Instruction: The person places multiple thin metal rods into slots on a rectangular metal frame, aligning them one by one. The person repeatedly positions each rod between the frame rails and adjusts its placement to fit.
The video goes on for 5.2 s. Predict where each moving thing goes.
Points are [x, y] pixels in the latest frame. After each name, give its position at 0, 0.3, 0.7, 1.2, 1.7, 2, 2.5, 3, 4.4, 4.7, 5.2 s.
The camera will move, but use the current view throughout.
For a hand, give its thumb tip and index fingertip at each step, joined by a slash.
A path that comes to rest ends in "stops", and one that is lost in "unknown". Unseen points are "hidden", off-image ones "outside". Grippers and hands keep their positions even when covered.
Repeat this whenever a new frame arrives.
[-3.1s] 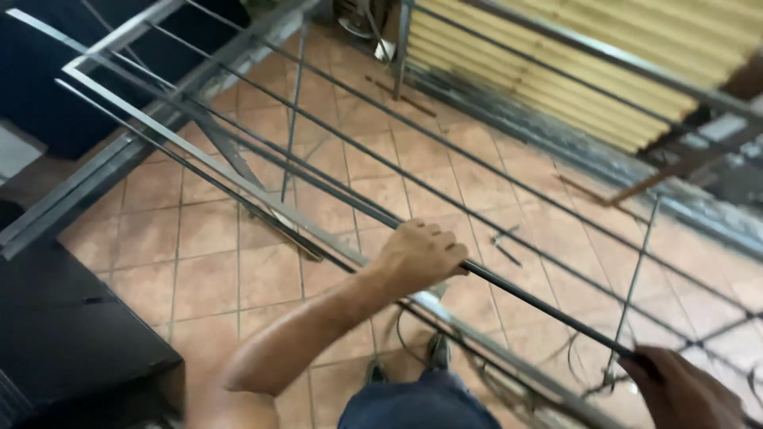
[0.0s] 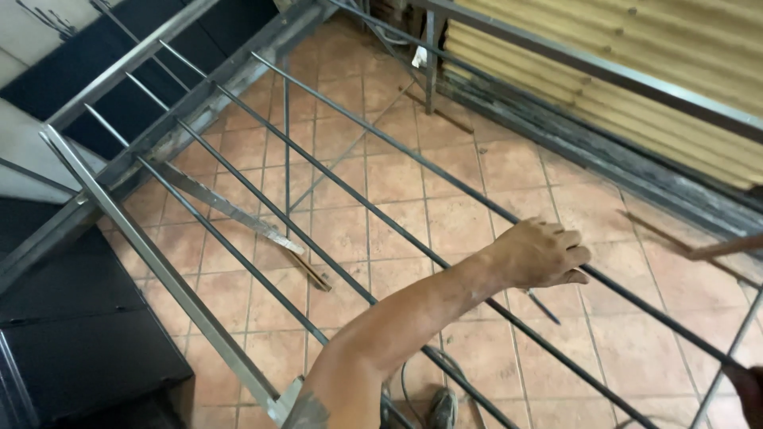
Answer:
thin dark metal rod: [560, 256] [557, 254] [557, 259] [558, 261] [550, 257] [553, 259] [550, 259] [554, 256] [505, 259] stops
left hand: [588, 283]/[577, 257] [594, 289]/[564, 267] [605, 301]/[576, 274] [614, 310]/[576, 281] [602, 307]/[580, 274] [607, 305]/[577, 280] [608, 302]/[580, 283] [597, 291]/[583, 270] outside outside outside

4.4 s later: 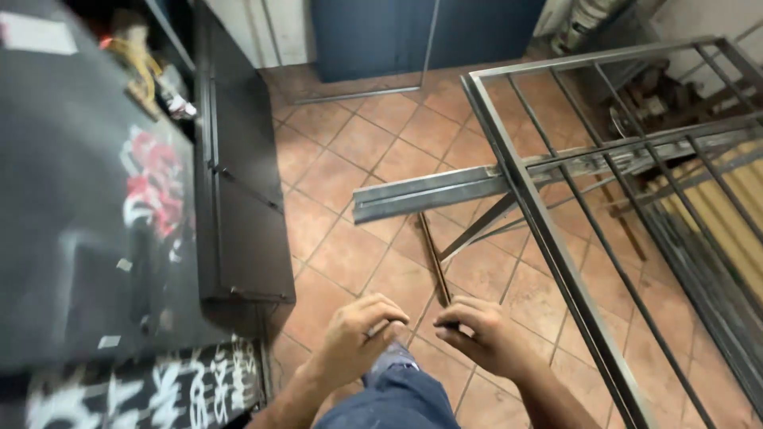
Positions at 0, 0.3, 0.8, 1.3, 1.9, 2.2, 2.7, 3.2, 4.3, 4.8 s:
thin dark metal rod: [727, 280] [727, 280] [727, 280] [727, 280] [727, 280] [727, 280] [727, 280] [682, 291] [761, 366] [739, 365]
left hand: [401, 321]/[405, 323] [398, 186]/[402, 188] [386, 65]/[385, 68] outside outside outside [690, 110]/[719, 112] [701, 119]/[708, 117] [699, 116]/[707, 117] [691, 121]/[703, 121]
right hand: [436, 330]/[437, 325] [417, 190]/[418, 189] [414, 88]/[415, 91] outside/[447, 0] outside [614, 12]/[610, 16] [713, 183]/[683, 209] [717, 212]/[699, 196] [717, 219]/[707, 205] [715, 217]/[706, 203]

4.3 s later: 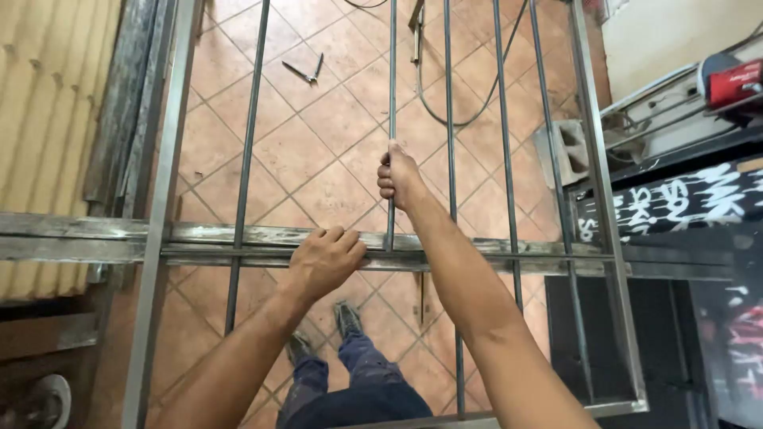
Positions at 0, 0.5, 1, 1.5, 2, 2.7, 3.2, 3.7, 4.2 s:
left hand: [366, 256]/[356, 251] [366, 256]/[355, 251] [413, 300]/[412, 282] outside outside outside [734, 174]/[722, 173] [744, 85]/[733, 87] [552, 6]/[539, 16]
right hand: [392, 141]/[385, 159] [392, 143]/[385, 162] [438, 295]/[460, 261] outside outside outside [743, 172]/[726, 176] [738, 54]/[708, 62] outside

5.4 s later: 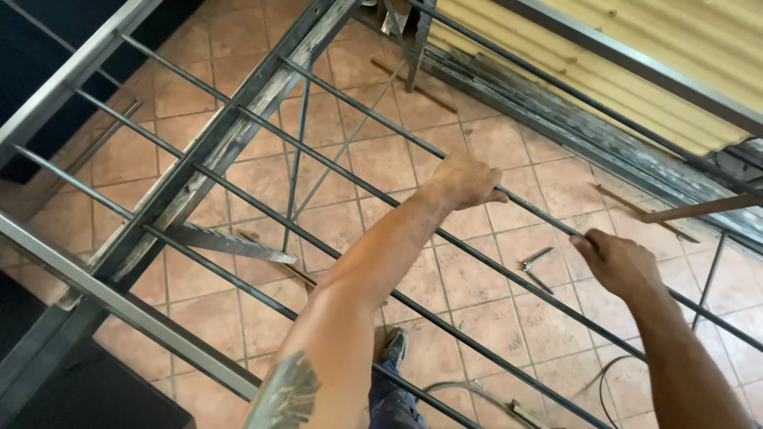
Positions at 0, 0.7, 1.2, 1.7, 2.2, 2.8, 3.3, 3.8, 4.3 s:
thin dark metal rod: [584, 240] [541, 217] [520, 204] [512, 194] [524, 202] outside stops
left hand: [508, 200]/[487, 181] [293, 79]/[271, 58] [281, 81]/[276, 74] [282, 85]/[276, 80] [288, 87]/[280, 82] [333, 379]/[349, 379] outside outside outside
right hand: [574, 237]/[590, 256] [376, 107]/[386, 141] [352, 118]/[377, 116] [349, 96]/[374, 128] [361, 122]/[376, 113] outside outside outside outside

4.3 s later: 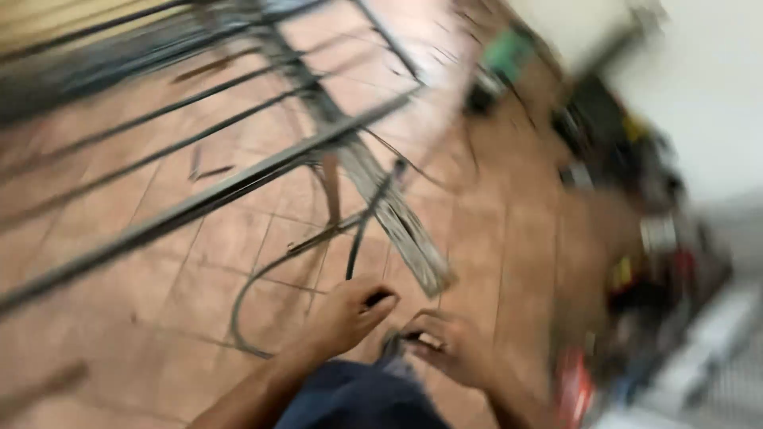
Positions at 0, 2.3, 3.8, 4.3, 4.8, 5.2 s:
thin dark metal rod: hidden [197, 256] [351, 230] [291, 257] [334, 259] [367, 201]
left hand: [395, 299]/[396, 302] [36, 359]/[62, 348] [460, 332]/[469, 325] [413, 380]/[427, 336] [458, 257]/[456, 252] [511, 131]/[505, 134]
right hand: [405, 343]/[403, 337] [336, 252]/[334, 237] [485, 345]/[463, 320] [474, 323]/[461, 313] [509, 259]/[497, 245] [598, 142]/[582, 127]

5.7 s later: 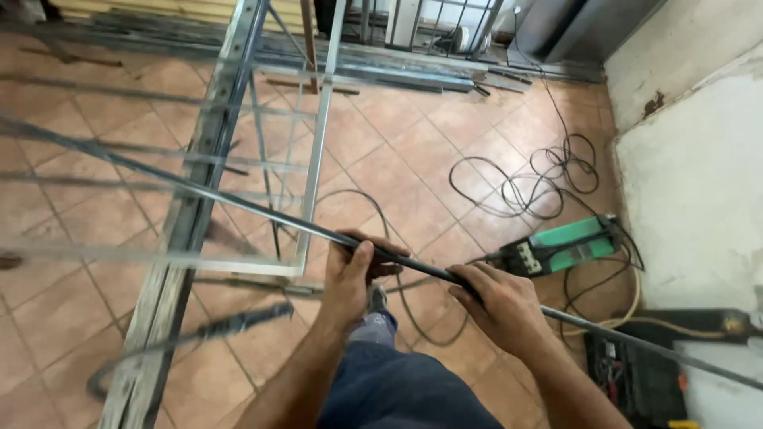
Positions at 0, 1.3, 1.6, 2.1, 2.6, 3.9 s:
thin dark metal rod: [328, 235] outside outside outside outside outside
left hand: [368, 242]/[366, 241] outside outside/[231, 2] outside outside outside
right hand: [451, 288]/[450, 269] [429, 53]/[418, 54] [372, 55]/[361, 43] [275, 25]/[269, 27] [286, 42]/[274, 40] [264, 40]/[251, 40]

